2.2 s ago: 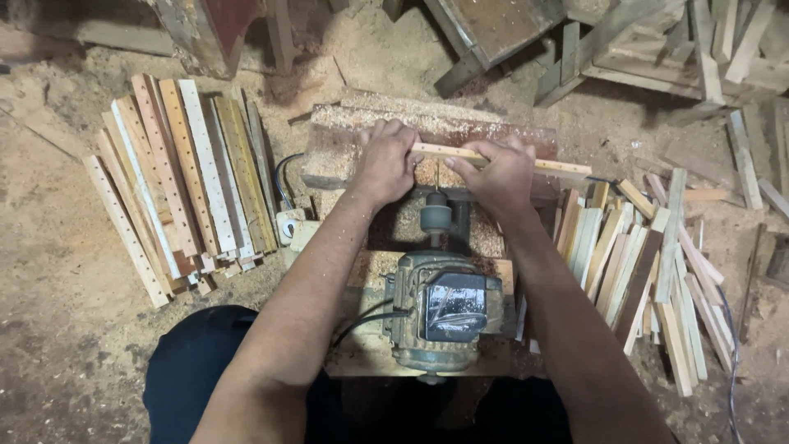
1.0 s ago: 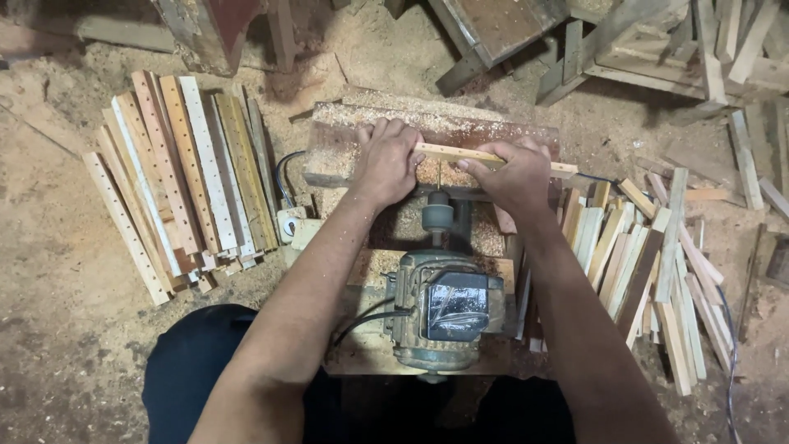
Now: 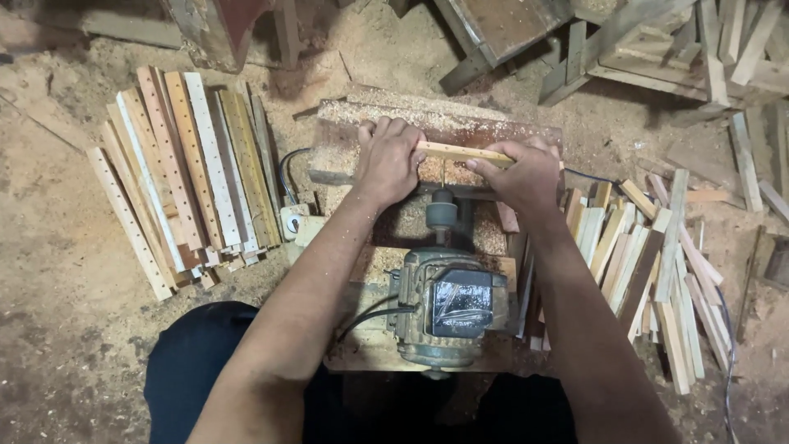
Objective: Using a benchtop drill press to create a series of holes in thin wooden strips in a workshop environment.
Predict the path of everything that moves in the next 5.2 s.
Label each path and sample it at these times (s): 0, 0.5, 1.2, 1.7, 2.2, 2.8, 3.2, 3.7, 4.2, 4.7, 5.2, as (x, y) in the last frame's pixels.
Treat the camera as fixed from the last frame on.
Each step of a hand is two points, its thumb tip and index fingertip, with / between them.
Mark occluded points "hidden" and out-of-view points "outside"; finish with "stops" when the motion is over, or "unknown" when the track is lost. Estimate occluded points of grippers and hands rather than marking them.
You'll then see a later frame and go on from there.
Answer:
light tan wooden strip with drilled holes: (459, 153) (450, 146) (442, 143) (431, 144) (423, 141) (411, 141) (399, 135) (395, 137) (381, 131) (377, 136) (363, 132)
right hand: (469, 166)/(485, 150) (475, 166)/(488, 152) (471, 161)/(487, 144) (461, 161)/(476, 148) (469, 158)/(483, 135) (466, 161)/(473, 150) (467, 158)/(474, 142) (462, 159)/(469, 148) (463, 157)/(468, 142) stops

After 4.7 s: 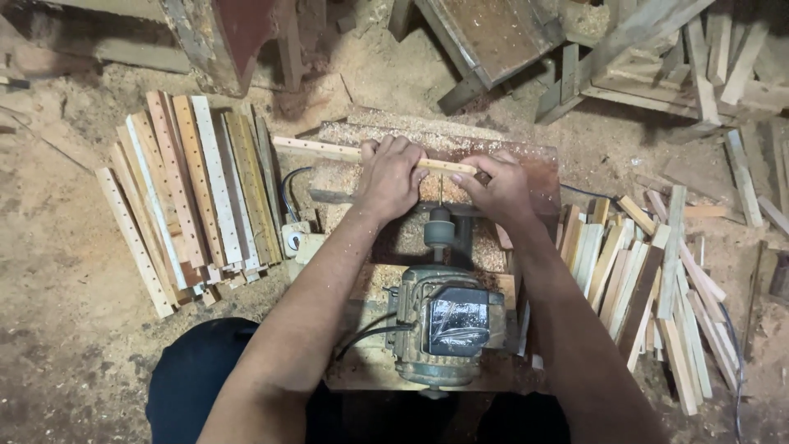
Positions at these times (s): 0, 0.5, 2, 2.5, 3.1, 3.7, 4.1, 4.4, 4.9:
light tan wooden strip with drilled holes: (375, 157) (361, 153) (279, 205) (192, 178) (200, 181) stops
left hand: (429, 174)/(421, 170) (427, 174)/(424, 162) (264, 190)/(265, 198) (185, 193)/(193, 194) (206, 168)/(217, 167) (533, 201)/(531, 182) (638, 286)/(613, 282) (629, 317)/(610, 303) (637, 320)/(612, 295)
right hand: (458, 179)/(461, 167) (455, 181)/(460, 164) (292, 211)/(298, 214) (223, 186)/(220, 197) (241, 169)/(238, 173) (566, 215)/(559, 222) (592, 296)/(589, 302) (583, 302)/(597, 314) (621, 297)/(621, 309)

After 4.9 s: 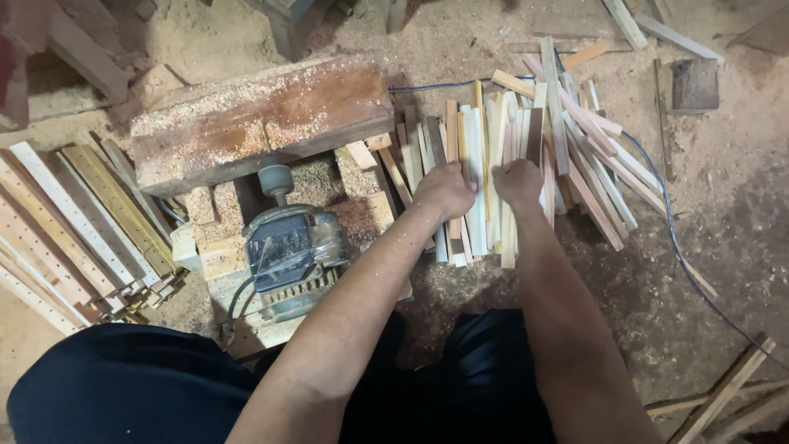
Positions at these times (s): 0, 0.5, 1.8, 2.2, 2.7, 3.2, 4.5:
pale yellow wooden strip: (497, 160) (494, 85) (279, 89) (275, 90) (279, 93) (270, 92) (250, 100)
left hand: (472, 185)/(457, 172) (435, 136)/(443, 127) (238, 125)/(241, 112) (246, 125)/(240, 113) (247, 127)/(243, 119) (242, 127)/(237, 118) (239, 127)/(233, 116)
right hand: (501, 171)/(502, 182) (507, 82)/(501, 92) (282, 116)/(282, 80) (264, 120)/(269, 94) (274, 118)/(281, 94) (281, 118)/(280, 84) (265, 116)/(269, 88)

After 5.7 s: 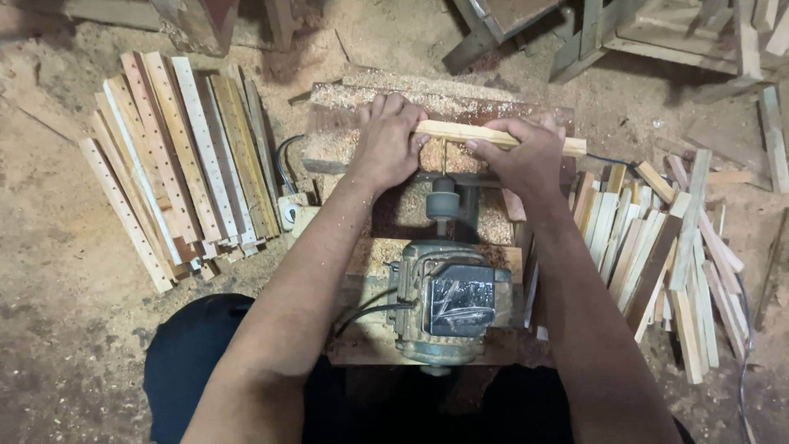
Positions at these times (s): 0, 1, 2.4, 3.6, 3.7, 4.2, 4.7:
pale yellow wooden strip: (481, 136) (463, 132) (448, 132) (418, 121) (413, 122) (407, 125) (395, 119)

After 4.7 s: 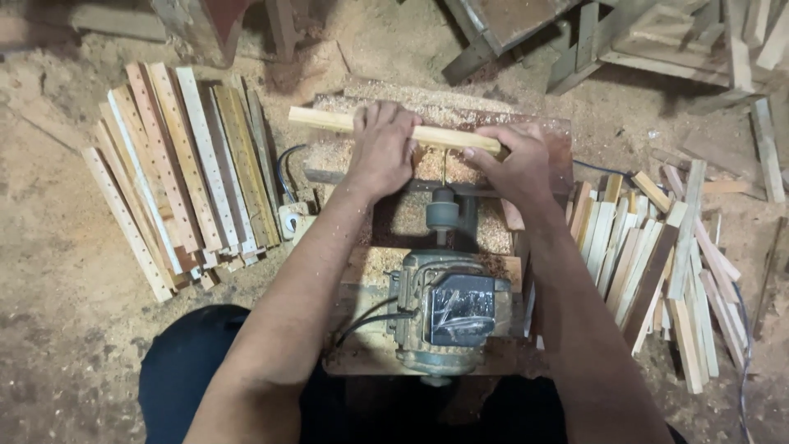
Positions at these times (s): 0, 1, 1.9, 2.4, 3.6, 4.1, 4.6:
pale yellow wooden strip: (394, 130) (387, 134) (371, 133) (357, 128) (352, 133) (486, 142) (523, 149)
right hand: (463, 152)/(477, 127) (467, 161)/(476, 142) (460, 159)/(468, 140) (456, 155)/(462, 132) (456, 154)/(460, 136) (466, 155)/(474, 126) (461, 156)/(475, 139)

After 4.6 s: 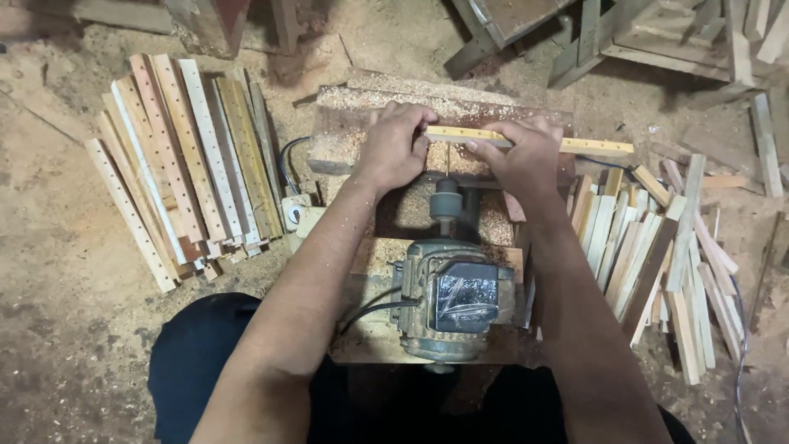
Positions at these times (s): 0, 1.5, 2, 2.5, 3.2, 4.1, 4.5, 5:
pale yellow wooden strip: (529, 142) (524, 145) (517, 141) (506, 143) (493, 140) (479, 136) (475, 137) (472, 139)

